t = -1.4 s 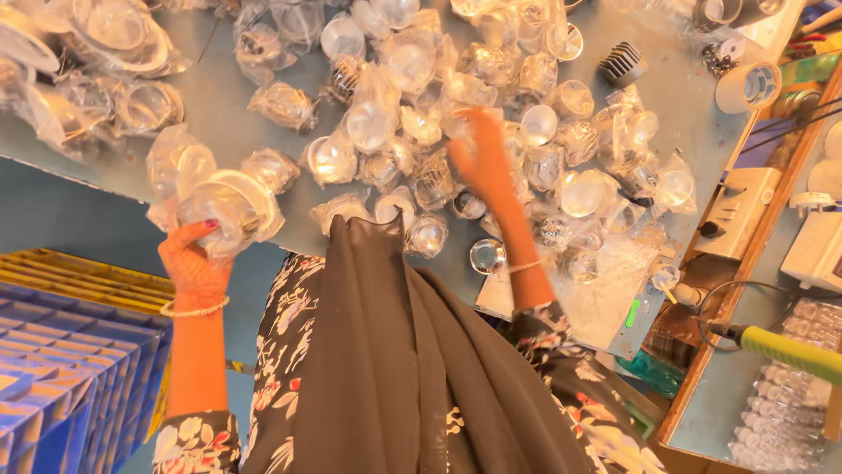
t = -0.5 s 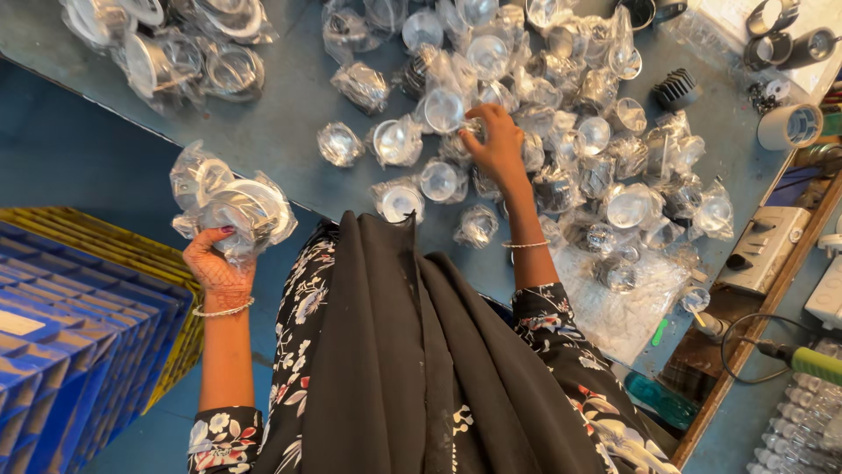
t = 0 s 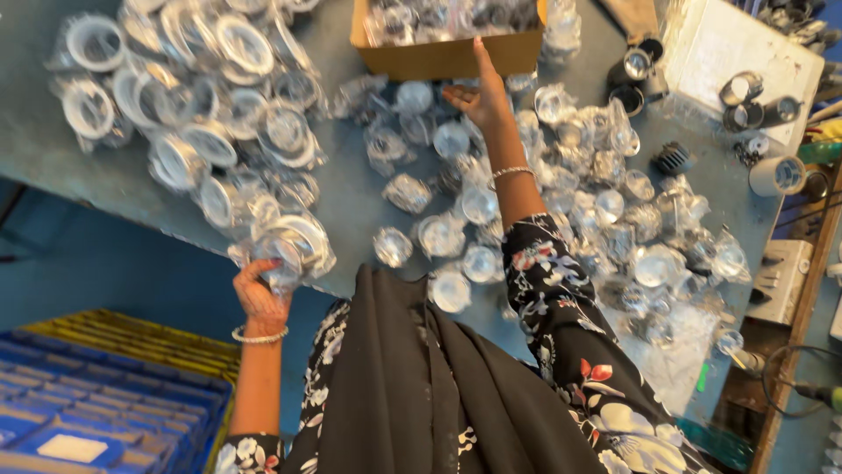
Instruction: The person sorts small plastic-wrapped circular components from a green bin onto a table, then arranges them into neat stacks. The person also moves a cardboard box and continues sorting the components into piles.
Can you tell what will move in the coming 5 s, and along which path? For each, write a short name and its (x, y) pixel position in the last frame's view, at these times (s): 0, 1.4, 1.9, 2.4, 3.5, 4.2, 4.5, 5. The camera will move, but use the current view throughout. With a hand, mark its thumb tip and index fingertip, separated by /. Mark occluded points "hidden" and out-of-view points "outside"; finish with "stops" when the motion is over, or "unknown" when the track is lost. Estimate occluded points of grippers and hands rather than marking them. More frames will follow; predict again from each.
bunch of plastic-wrapped ring housings: (287, 245) (323, 232) (325, 239) (324, 238) (319, 228) (286, 229) (262, 236) (265, 230)
left hand: (272, 263)/(273, 246) (298, 244)/(294, 199) (302, 249)/(303, 207) (302, 248)/(305, 203) (297, 240)/(302, 196) (255, 248)/(252, 198) (230, 257)/(225, 211) (232, 250)/(235, 203)

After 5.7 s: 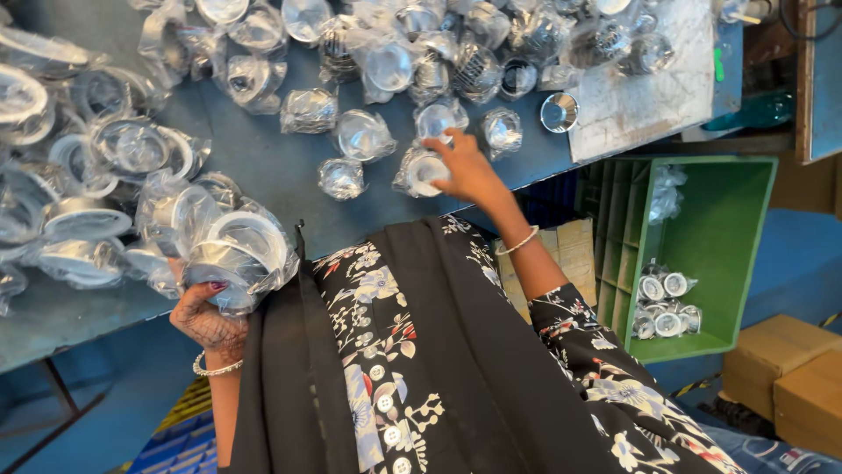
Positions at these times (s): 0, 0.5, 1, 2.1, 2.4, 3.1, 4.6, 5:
bunch of plastic-wrapped ring housings: (226, 248) (251, 243) (299, 222) (328, 249) (363, 222) (304, 203) outside outside
plastic-wrapped large metal ring: hidden hidden hidden outside (530, 99) (334, 211) (108, 186) (78, 183)
small plastic-wrapped white round component: (424, 171) (393, 160) stops
left hand: (225, 284)/(220, 277) (249, 279)/(231, 255) (304, 257)/(285, 231) (348, 277)/(320, 260) (379, 248)/(325, 220) (309, 236)/(263, 207) outside outside
right hand: (437, 179)/(427, 142) (479, 94)/(490, 62) (464, 57)/(482, 21) outside (519, 92)/(493, 70) (338, 190)/(313, 168) (153, 159)/(103, 114) (146, 191)/(115, 140)

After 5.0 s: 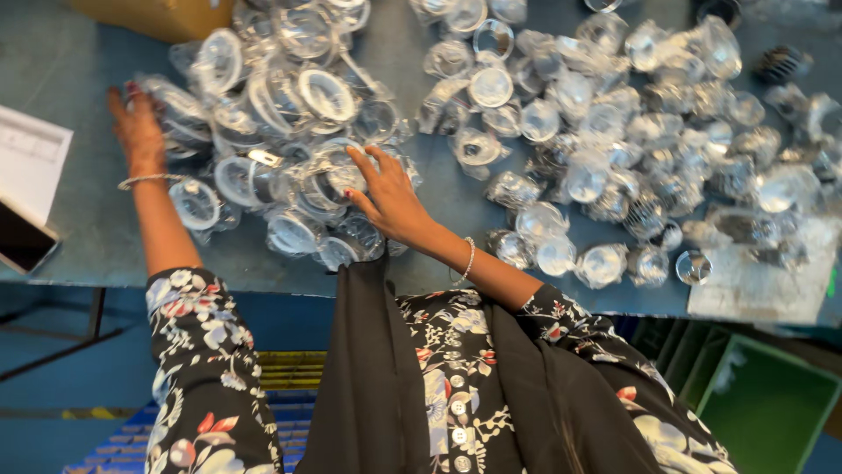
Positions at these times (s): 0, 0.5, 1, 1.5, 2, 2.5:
right hand: (351, 193)/(354, 149) (517, 209)/(527, 189) (606, 248)/(610, 236) (524, 206)/(535, 196) (555, 241)/(560, 238) (562, 262)/(553, 245)

